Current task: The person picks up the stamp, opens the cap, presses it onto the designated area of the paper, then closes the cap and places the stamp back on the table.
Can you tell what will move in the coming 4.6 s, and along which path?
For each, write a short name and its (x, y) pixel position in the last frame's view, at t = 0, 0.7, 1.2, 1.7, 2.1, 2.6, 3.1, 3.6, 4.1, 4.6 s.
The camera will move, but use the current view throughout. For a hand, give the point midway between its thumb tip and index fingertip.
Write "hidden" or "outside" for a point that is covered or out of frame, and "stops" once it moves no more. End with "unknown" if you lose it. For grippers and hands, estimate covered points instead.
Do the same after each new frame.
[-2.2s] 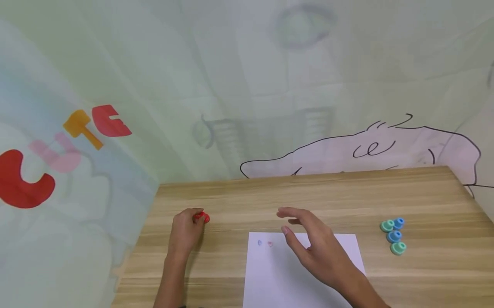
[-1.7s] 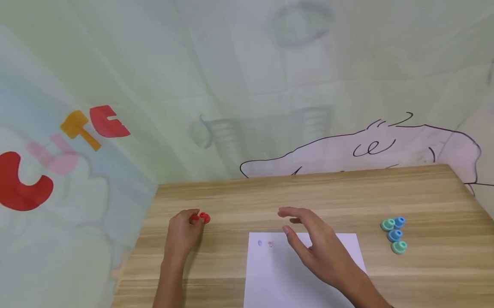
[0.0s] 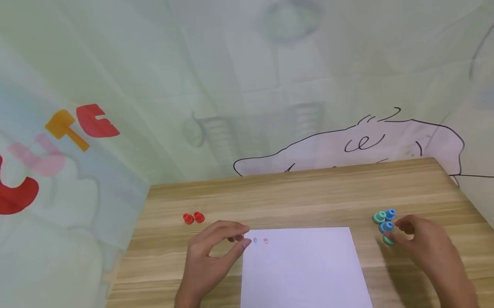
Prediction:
mint green stamp: (388, 240) (390, 238) (377, 237) (312, 225) (282, 225) (278, 223) (283, 225) (280, 223) (290, 211) (284, 217)
left hand: (239, 236) (235, 236) (236, 235) (258, 233) (269, 227) (272, 227) (277, 230) (275, 227) (255, 220) (252, 217)
right hand: (378, 226) (381, 234) (367, 232) (310, 222) (288, 222) (281, 219) (287, 226) (281, 223) (284, 213) (275, 221)

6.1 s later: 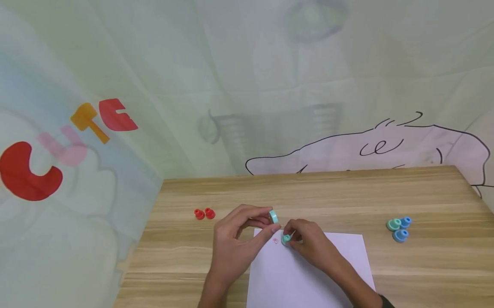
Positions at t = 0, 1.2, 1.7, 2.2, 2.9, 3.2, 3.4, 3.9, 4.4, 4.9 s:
mint green stamp: (286, 239) (290, 232) (303, 214) (312, 220) (307, 223) (306, 226) (303, 228) (305, 229) (306, 232) (303, 233)
mint green stamp cap: (273, 216) (272, 217) (278, 219) (295, 220) (298, 223) (299, 226) (296, 227) (295, 228) hidden hidden
left hand: (265, 219) (264, 218) (270, 221) (286, 222) (289, 223) (290, 227) (288, 230) (287, 229) (287, 228) (290, 233)
right hand: (277, 238) (282, 232) (296, 212) (307, 222) (303, 225) (303, 230) (302, 234) (301, 232) (301, 228) (297, 226)

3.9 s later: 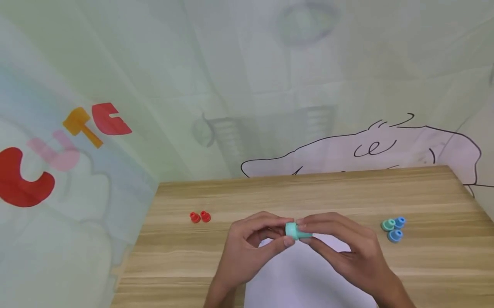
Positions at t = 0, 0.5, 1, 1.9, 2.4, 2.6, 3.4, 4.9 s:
mint green stamp: (298, 231) (298, 234) (296, 234) (230, 236) (193, 231) (191, 233) (192, 237) (189, 237)
left hand: (281, 231) (281, 230) (284, 235) (220, 235) (183, 229) (180, 230) (182, 233) (228, 231)
right hand: (294, 234) (295, 230) (290, 228) (307, 216) (310, 212) (311, 211) (312, 208) (377, 216)

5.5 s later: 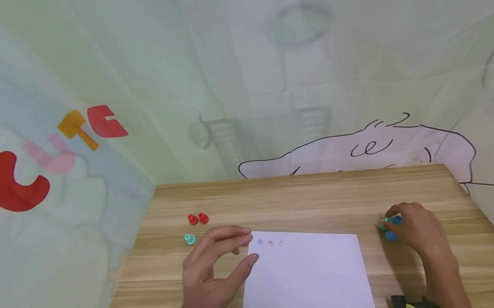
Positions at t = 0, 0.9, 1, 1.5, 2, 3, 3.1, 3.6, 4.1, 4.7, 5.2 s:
mint green stamp: (384, 224) (336, 218) (322, 222) (248, 250) (263, 254) (273, 251) (273, 251) (284, 252) (279, 238) (295, 218) (292, 224)
mint green stamp cap: hidden hidden hidden hidden hidden hidden hidden (286, 236) (268, 231) stops
left hand: (245, 244) (248, 239) (249, 238) (256, 240) (275, 243) (286, 242) (287, 241) (277, 236) (261, 233) stops
right hand: (373, 219) (340, 214) (332, 219) (303, 233) (295, 242) (292, 233) (293, 233) (295, 226) (294, 221) (296, 215) (286, 223)

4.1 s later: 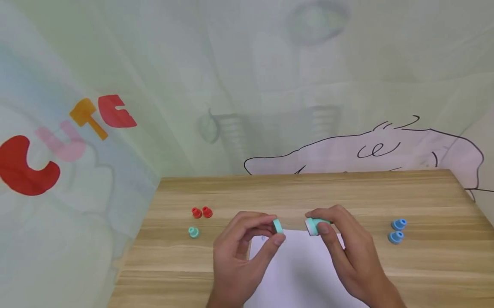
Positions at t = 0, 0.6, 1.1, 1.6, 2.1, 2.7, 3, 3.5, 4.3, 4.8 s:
mint green stamp: (316, 226) (315, 216) (306, 221) (300, 228) (295, 235) (294, 239) (294, 239) (294, 237) (295, 237) (304, 218)
right hand: (303, 218) (304, 213) (293, 220) (287, 229) (284, 235) (286, 238) (285, 238) (283, 240) (283, 239) (291, 219)

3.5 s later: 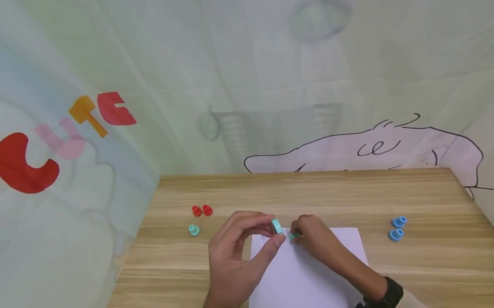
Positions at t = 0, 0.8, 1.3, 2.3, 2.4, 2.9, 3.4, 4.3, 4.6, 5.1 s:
mint green stamp: (295, 235) (295, 235) (304, 216) (307, 228) (306, 228) (304, 229) (303, 235) (303, 246) (303, 247) (301, 243)
mint green stamp cap: (276, 227) (280, 227) (277, 227) (291, 230) (292, 230) (292, 231) (293, 235) (295, 246) (294, 247) (292, 243)
left hand: (269, 230) (271, 229) (270, 229) (283, 233) (283, 233) (283, 233) (285, 237) (288, 248) (288, 249) (285, 245)
right hand: (283, 238) (283, 237) (292, 217) (304, 226) (304, 227) (302, 230) (302, 237) (308, 250) (307, 250) (304, 246)

